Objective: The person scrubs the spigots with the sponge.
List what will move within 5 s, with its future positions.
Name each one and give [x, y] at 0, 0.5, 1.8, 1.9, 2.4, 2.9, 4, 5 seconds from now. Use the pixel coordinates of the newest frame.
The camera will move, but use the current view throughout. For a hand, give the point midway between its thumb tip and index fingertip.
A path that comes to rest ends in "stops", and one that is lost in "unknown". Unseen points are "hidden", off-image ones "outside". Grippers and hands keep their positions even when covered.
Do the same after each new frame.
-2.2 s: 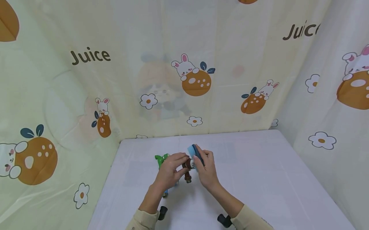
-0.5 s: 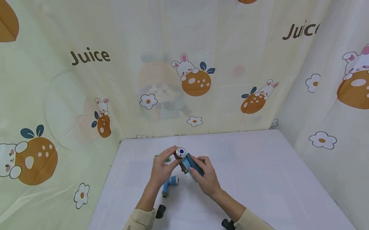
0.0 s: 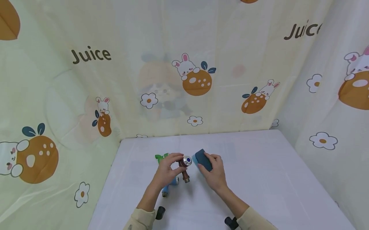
brown spigot: [184, 168] [186, 179] [185, 183] stops
green spigot: [161, 158] [161, 158] [161, 158] [161, 158] [161, 158] hidden [164, 162] [182, 153]
left hand: [192, 162] [195, 173] [194, 178] [194, 178] [194, 173] [179, 155] [170, 157] [189, 145]

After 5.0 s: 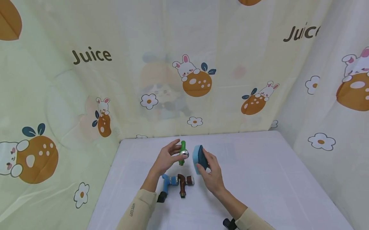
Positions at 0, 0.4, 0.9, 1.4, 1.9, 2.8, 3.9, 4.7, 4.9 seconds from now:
green spigot: [183, 153] [187, 155] [188, 158] [185, 163] [184, 165] [188, 166] [189, 159] [184, 154] [185, 154]
left hand: [189, 146] [193, 148] [195, 151] [195, 154] [195, 156] [198, 159] [196, 156] [192, 151] [192, 152]

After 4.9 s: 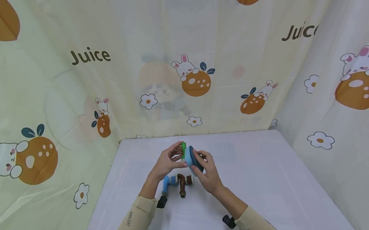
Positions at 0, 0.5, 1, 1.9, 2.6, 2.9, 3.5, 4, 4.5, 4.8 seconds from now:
green spigot: [184, 153] [185, 155] [186, 155] [191, 160] [194, 163] [189, 158] [184, 154] stops
blue two-tone sponge: [193, 160] [194, 158] [194, 158] [198, 158] [201, 156] [201, 158] [198, 158] stops
left hand: [192, 151] [193, 151] [193, 152] [198, 157] [200, 159] [195, 156] [190, 153] stops
right hand: [199, 157] [199, 156] [200, 155] [203, 153] [206, 149] [206, 151] [203, 155] [200, 158] stops

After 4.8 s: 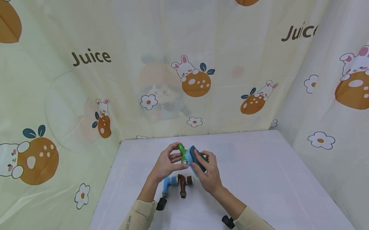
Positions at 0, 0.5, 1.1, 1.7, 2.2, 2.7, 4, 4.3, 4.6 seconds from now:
green spigot: [183, 153] [186, 157] [188, 159] [190, 160] [190, 160] [181, 151] [180, 157] stops
left hand: [191, 153] [193, 155] [194, 157] [196, 158] [196, 157] [185, 147] [190, 156] stops
right hand: [200, 156] [201, 155] [205, 155] [206, 154] [209, 153] [205, 155] [196, 159] stops

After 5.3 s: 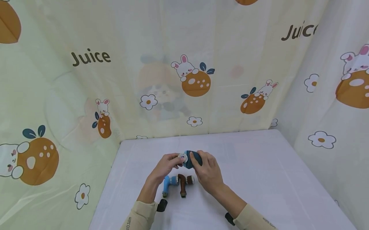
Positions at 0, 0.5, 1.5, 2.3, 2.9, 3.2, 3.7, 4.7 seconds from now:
blue two-tone sponge: [193, 159] [194, 159] [198, 155] [201, 152] [199, 159] [198, 158] [196, 159] [196, 161]
left hand: [191, 157] [192, 159] [189, 158] [191, 161] [195, 161] [197, 161] [198, 158] [195, 162]
right hand: [198, 159] [201, 158] [203, 155] [205, 152] [203, 153] [202, 153] [202, 153] [200, 155]

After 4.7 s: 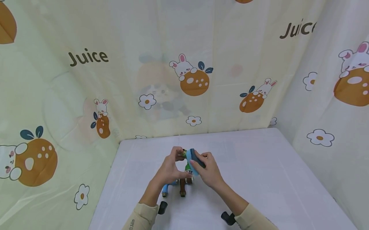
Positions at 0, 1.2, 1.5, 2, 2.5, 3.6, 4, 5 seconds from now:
green spigot: [187, 162] [190, 161] [187, 158] [182, 153] [182, 152] [188, 157] [189, 158] [180, 146]
blue two-tone sponge: [195, 160] [202, 160] [205, 156] [192, 163] [192, 161] [199, 157] [202, 157] [192, 161]
left hand: [194, 162] [195, 161] [192, 156] [191, 156] [192, 156] [193, 156] [193, 156] [183, 146]
right hand: [199, 154] [207, 155] [208, 151] [195, 161] [196, 159] [204, 152] [207, 151] [199, 160]

